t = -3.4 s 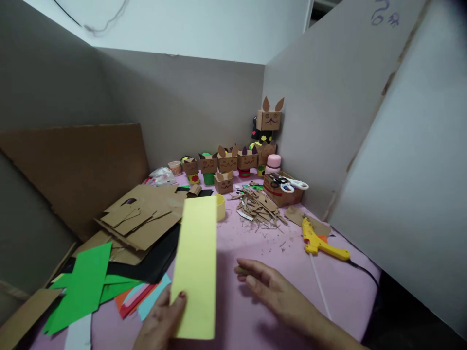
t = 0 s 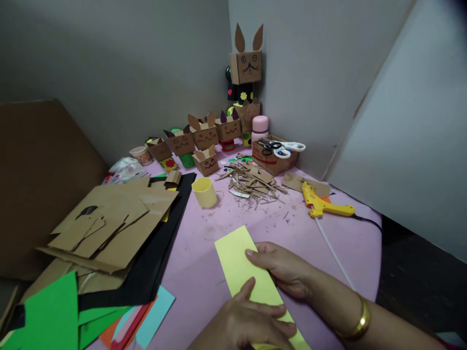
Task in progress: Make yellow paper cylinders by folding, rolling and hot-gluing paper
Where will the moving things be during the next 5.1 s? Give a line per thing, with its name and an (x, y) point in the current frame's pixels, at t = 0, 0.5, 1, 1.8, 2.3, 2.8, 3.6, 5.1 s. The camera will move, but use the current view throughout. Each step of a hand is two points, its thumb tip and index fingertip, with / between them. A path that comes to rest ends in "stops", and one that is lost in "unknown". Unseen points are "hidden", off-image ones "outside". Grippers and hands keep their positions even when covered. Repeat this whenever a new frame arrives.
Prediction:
yellow paper strip: (253, 284) (248, 284) (241, 293) (243, 289) (229, 261) (232, 260) (227, 266) (239, 250)
left hand: outside (246, 276)/(255, 280) (237, 279)/(239, 276) (228, 268)/(239, 268) (225, 280)/(222, 260) (234, 259)/(242, 254) (240, 268)/(245, 263) (225, 262)/(219, 236)
right hand: (244, 255)/(233, 261) (243, 264)/(235, 256) (255, 269)/(234, 266) (251, 267)/(230, 266) (249, 247)/(254, 262) (247, 256)/(251, 263) (244, 267)/(250, 276) (251, 242)/(255, 250)

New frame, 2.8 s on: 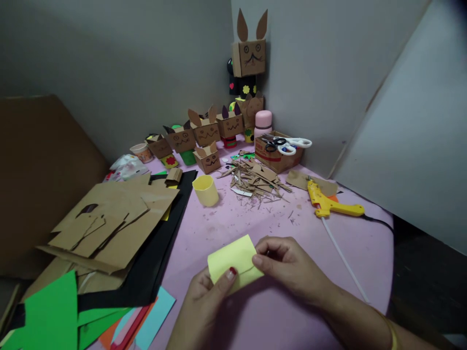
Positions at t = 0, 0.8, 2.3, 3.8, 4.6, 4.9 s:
yellow paper strip: (235, 263) (230, 270) (242, 252) (236, 258) (234, 258) (237, 262)
left hand: (237, 263)/(246, 256) (244, 272)/(248, 266) (228, 265)/(222, 237) (235, 260)/(242, 257) stops
right hand: (251, 259)/(256, 267) (248, 271)/(254, 280) (255, 244)/(259, 251) (258, 243)/(253, 257) (252, 253)/(254, 259) (256, 247)/(259, 261)

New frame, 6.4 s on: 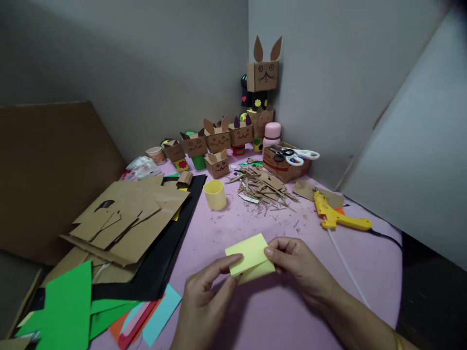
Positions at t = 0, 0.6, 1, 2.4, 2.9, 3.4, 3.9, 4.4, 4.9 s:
yellow paper strip: (250, 259) (247, 259) (248, 261) (249, 269) (247, 265) (247, 258) (246, 259) (255, 256) (257, 264)
left hand: (235, 275)/(242, 260) (231, 274)/(236, 270) (234, 273)/(236, 271) (238, 265)/(235, 275) (234, 263)/(223, 268) (243, 272)/(230, 276) (236, 263)/(222, 259) (246, 268)/(235, 251) (245, 266)/(240, 264)
right hand: (263, 250)/(268, 264) (265, 264)/(260, 238) (262, 261)/(260, 255) (257, 256)/(268, 258) (258, 256)/(264, 241) (250, 269)/(245, 260) (260, 247)/(248, 258) (266, 239)/(255, 250) (266, 239)/(255, 255)

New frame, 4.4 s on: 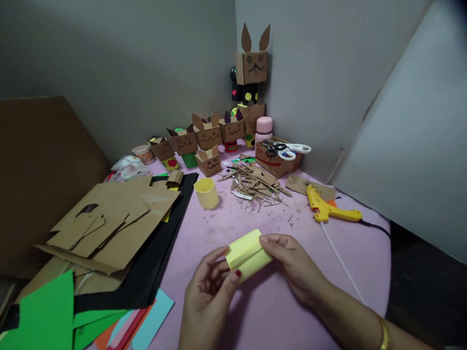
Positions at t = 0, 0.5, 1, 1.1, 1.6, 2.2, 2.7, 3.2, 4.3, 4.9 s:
yellow paper strip: (248, 256) (251, 264) (235, 264) (234, 266) (244, 271) (246, 268) (249, 268) (245, 271) stops
left hand: (239, 269)/(228, 251) (239, 267)/(234, 264) (220, 256)/(216, 255) (218, 256)/(213, 256) (232, 267)/(227, 267) (233, 267)/(227, 269) (237, 266)/(232, 269) (233, 264)/(226, 267) (233, 265)/(233, 257) (231, 263)/(222, 247)
right hand: (260, 237)/(249, 250) (259, 238)/(248, 255) (246, 267)/(245, 264) (247, 266)/(248, 268) (249, 256)/(250, 260) (253, 244)/(252, 260) (251, 245)/(255, 261) (251, 249)/(252, 236) (252, 244)/(255, 245) (250, 248)/(252, 251)

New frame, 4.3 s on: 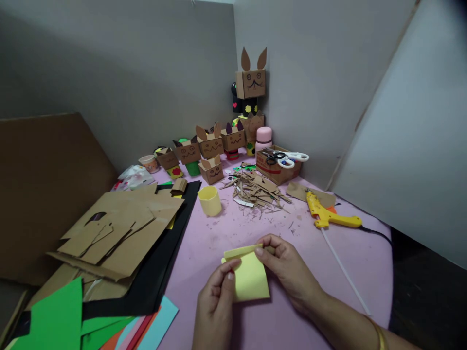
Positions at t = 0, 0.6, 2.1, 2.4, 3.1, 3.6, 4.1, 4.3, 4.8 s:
left hand: (236, 270)/(237, 263) (234, 268)/(225, 254) (235, 266)/(231, 255) (235, 267)/(235, 259) (230, 267)/(230, 265) (230, 266)/(227, 262) (226, 266)/(219, 252) (225, 266)/(219, 251) (213, 264)/(222, 256)
right hand: (255, 249)/(258, 250) (252, 253)/(254, 257) (254, 247)/(257, 256) (254, 246)/(257, 256) (252, 252)/(255, 263) (249, 258)/(253, 262) (251, 255)/(252, 260) (249, 258)/(251, 262) (250, 260)/(249, 265)

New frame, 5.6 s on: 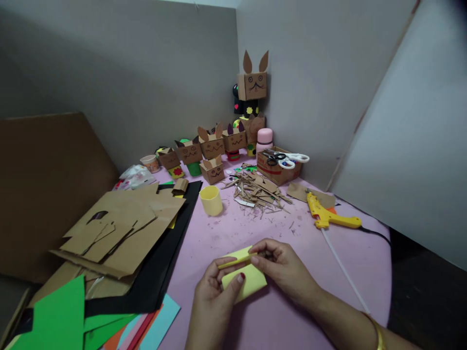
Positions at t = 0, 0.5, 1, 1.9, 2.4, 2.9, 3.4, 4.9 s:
left hand: (246, 272)/(236, 260) (230, 263)/(231, 258) (236, 265)/(234, 263) (240, 266)/(237, 266) (241, 269)/(239, 270) (232, 265)/(233, 255) (235, 265)/(234, 260) (240, 268)/(235, 253)
right hand: (251, 258)/(250, 254) (247, 263)/(247, 277) (248, 258)/(252, 270) (249, 260)/(254, 270) (256, 255)/(259, 268) (260, 255)/(263, 264) (260, 254)/(262, 263) (252, 258)/(251, 250)

